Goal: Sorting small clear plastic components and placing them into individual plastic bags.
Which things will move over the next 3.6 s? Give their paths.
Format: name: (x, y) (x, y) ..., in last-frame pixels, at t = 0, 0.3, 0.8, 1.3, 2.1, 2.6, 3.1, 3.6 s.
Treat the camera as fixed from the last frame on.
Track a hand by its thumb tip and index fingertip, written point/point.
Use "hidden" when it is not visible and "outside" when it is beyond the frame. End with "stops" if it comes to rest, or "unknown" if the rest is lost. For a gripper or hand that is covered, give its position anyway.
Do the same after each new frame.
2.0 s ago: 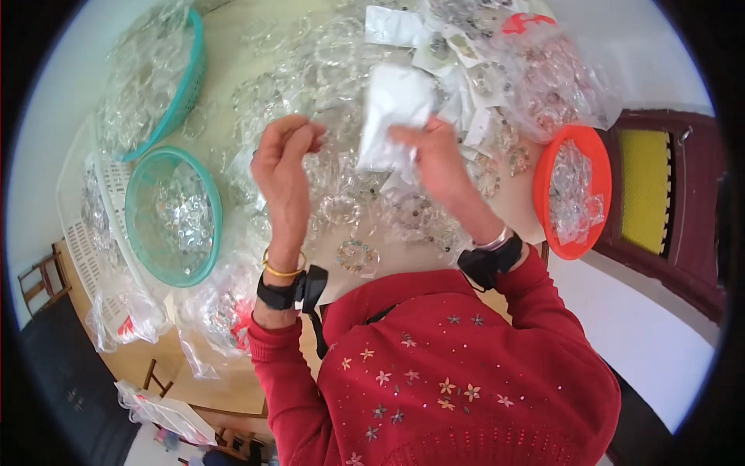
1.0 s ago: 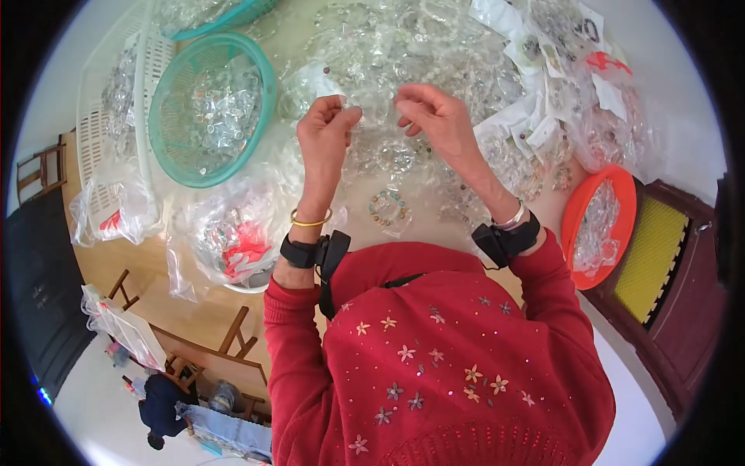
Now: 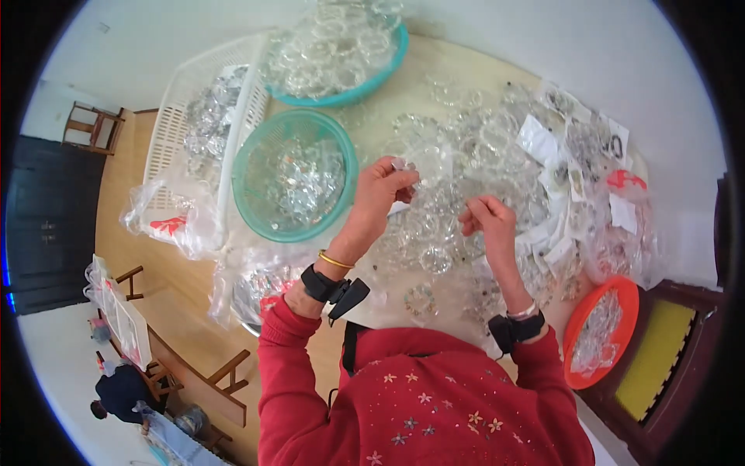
clear bracelet in plastic bag: (426, 164) (366, 27) hidden hidden hidden hidden hidden hidden
clear bracelet in plastic bag: hidden hidden (495, 136) (455, 148) (462, 163) (454, 156) (462, 162) (462, 168)
left hand: (411, 172)/(412, 171) (362, 44)/(363, 42) (435, 170)/(438, 149) (422, 190)/(426, 168) (422, 189)/(426, 170) (429, 164)/(433, 161) (441, 166)/(447, 170) (442, 160)/(445, 166)
right hand: (473, 202)/(468, 209) (479, 206)/(472, 212) (507, 167)/(511, 154) (473, 167)/(481, 147) (480, 155)/(486, 156) (475, 154)/(473, 155) (487, 148)/(480, 155) (483, 164)/(478, 173)

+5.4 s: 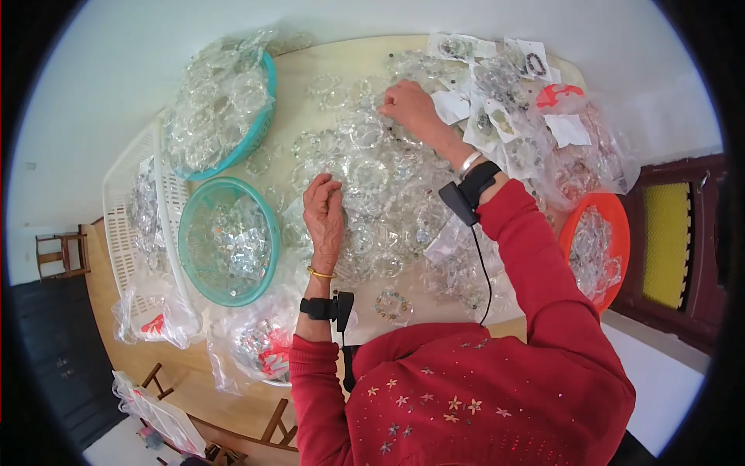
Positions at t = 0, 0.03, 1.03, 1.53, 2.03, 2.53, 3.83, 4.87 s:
clear bracelet in plastic bag: (384, 105) (383, 105) (356, 152) (375, 158) (355, 162) (210, 100) hidden hidden
clear bracelet in plastic bag: (327, 91) (327, 91) (327, 91) (327, 91) (327, 91) (327, 91) (319, 89) (346, 137)
left hand: (336, 194)/(337, 186) (337, 193)/(338, 186) (357, 170)/(363, 168) (332, 161)/(344, 162) (325, 160)/(337, 162) (212, 112)/(222, 107) (313, 91)/(299, 81) (366, 148)/(354, 142)
right hand: (382, 113)/(381, 93) (380, 110)/(380, 89) (373, 159)/(371, 145) (381, 158)/(377, 150) (400, 156)/(391, 146) (419, 159)/(418, 153) stops

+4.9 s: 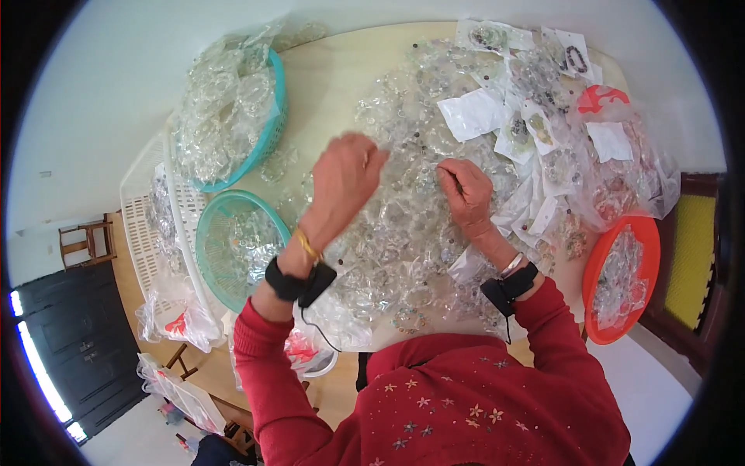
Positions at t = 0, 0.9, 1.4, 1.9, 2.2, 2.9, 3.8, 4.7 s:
flat white plastic packet: (471, 114) (471, 114) (471, 114) (471, 114) (471, 114) (471, 114) (486, 188) hidden
left hand: (385, 157)/(373, 149) (390, 170)/(379, 164) (350, 197)/(341, 181) (312, 155)/(293, 147) (345, 167)/(328, 155) (352, 209)/(339, 196) (348, 200)/(336, 191) (418, 325)/(424, 315)
right hand: (446, 172)/(446, 166) (441, 171)/(442, 166) (445, 171)/(445, 165) (441, 168)/(441, 163) (444, 170)/(445, 164) (425, 55)/(427, 36) (413, 151)/(399, 124) (465, 244)/(464, 214)

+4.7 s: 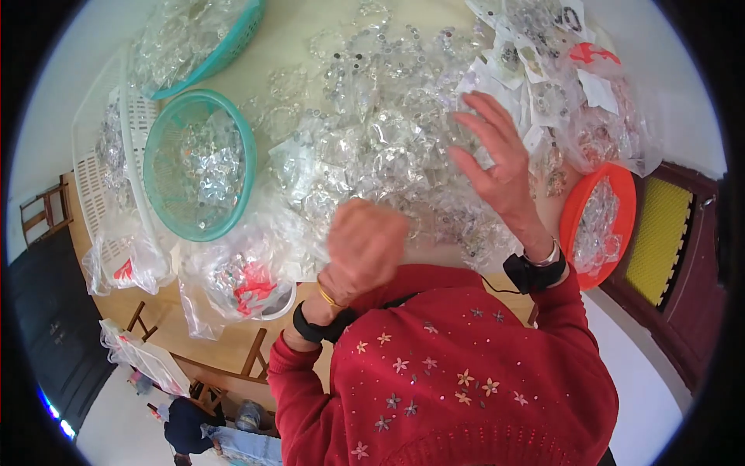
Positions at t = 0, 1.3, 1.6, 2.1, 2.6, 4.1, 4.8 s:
white bead bracelet in plastic bag: hidden (342, 181) (359, 170) (369, 157) (366, 142) (322, 116) (373, 142)
left hand: (400, 241)/(409, 227) (306, 160)/(327, 138) (344, 170)/(349, 173) (374, 175)/(369, 180) (363, 160)/(362, 168) (326, 142)/(329, 151) (364, 159)/(366, 162)
right hand: (457, 151)/(459, 116) (357, 188)/(363, 196) (371, 175)/(381, 185) (386, 159)/(393, 168) (389, 154)/(393, 167) (420, 135)/(420, 145) (396, 138)/(394, 149)

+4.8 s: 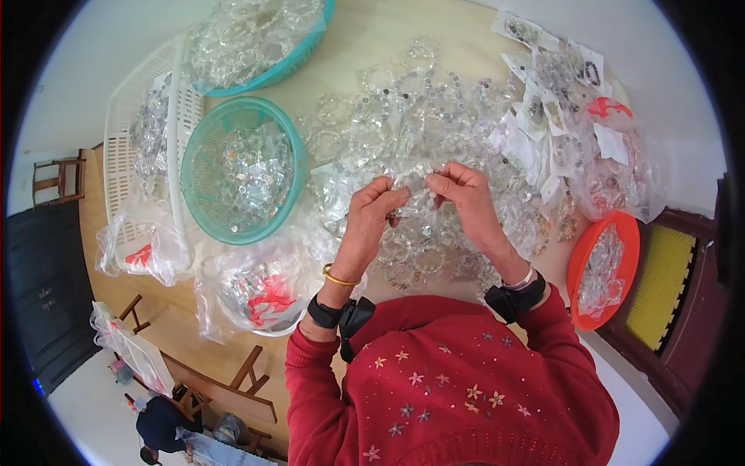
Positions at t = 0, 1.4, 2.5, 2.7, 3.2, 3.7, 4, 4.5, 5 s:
white bead bracelet in plastic bag: (412, 177) (414, 177) (409, 200) (406, 200) (386, 199) (326, 170) (291, 147) (263, 89) (277, 57)
left hand: (402, 192)/(403, 195) (407, 183)/(411, 183) (406, 191)/(419, 205) (409, 188)/(423, 205) (376, 187)/(391, 200) (305, 160)/(317, 160) (276, 142)/(286, 140) (258, 94)/(263, 94) (262, 58)/(266, 64)
right hand: (434, 176)/(430, 185) (424, 185)/(422, 185) (433, 162)/(420, 164) (424, 180)/(417, 183) (457, 164)/(455, 167) (439, 190)/(439, 178) (441, 191)/(440, 178) (448, 200)/(448, 189) (440, 190)/(439, 180)

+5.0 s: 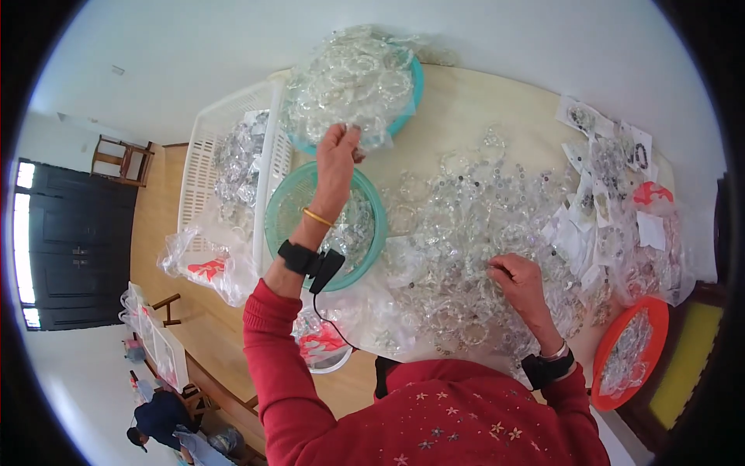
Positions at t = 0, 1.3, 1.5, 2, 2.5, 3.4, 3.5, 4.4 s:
clear bracelet in plastic bag: hidden hidden (427, 49) (427, 51) (468, 124) (461, 128) (461, 128) hidden
left hand: (355, 128)/(358, 135) (330, 75)/(329, 72) (405, 52)/(406, 49) (423, 73)/(428, 70) (441, 109)/(446, 98) (431, 63)/(439, 55) (429, 63)/(433, 59) (503, 172)/(500, 152)

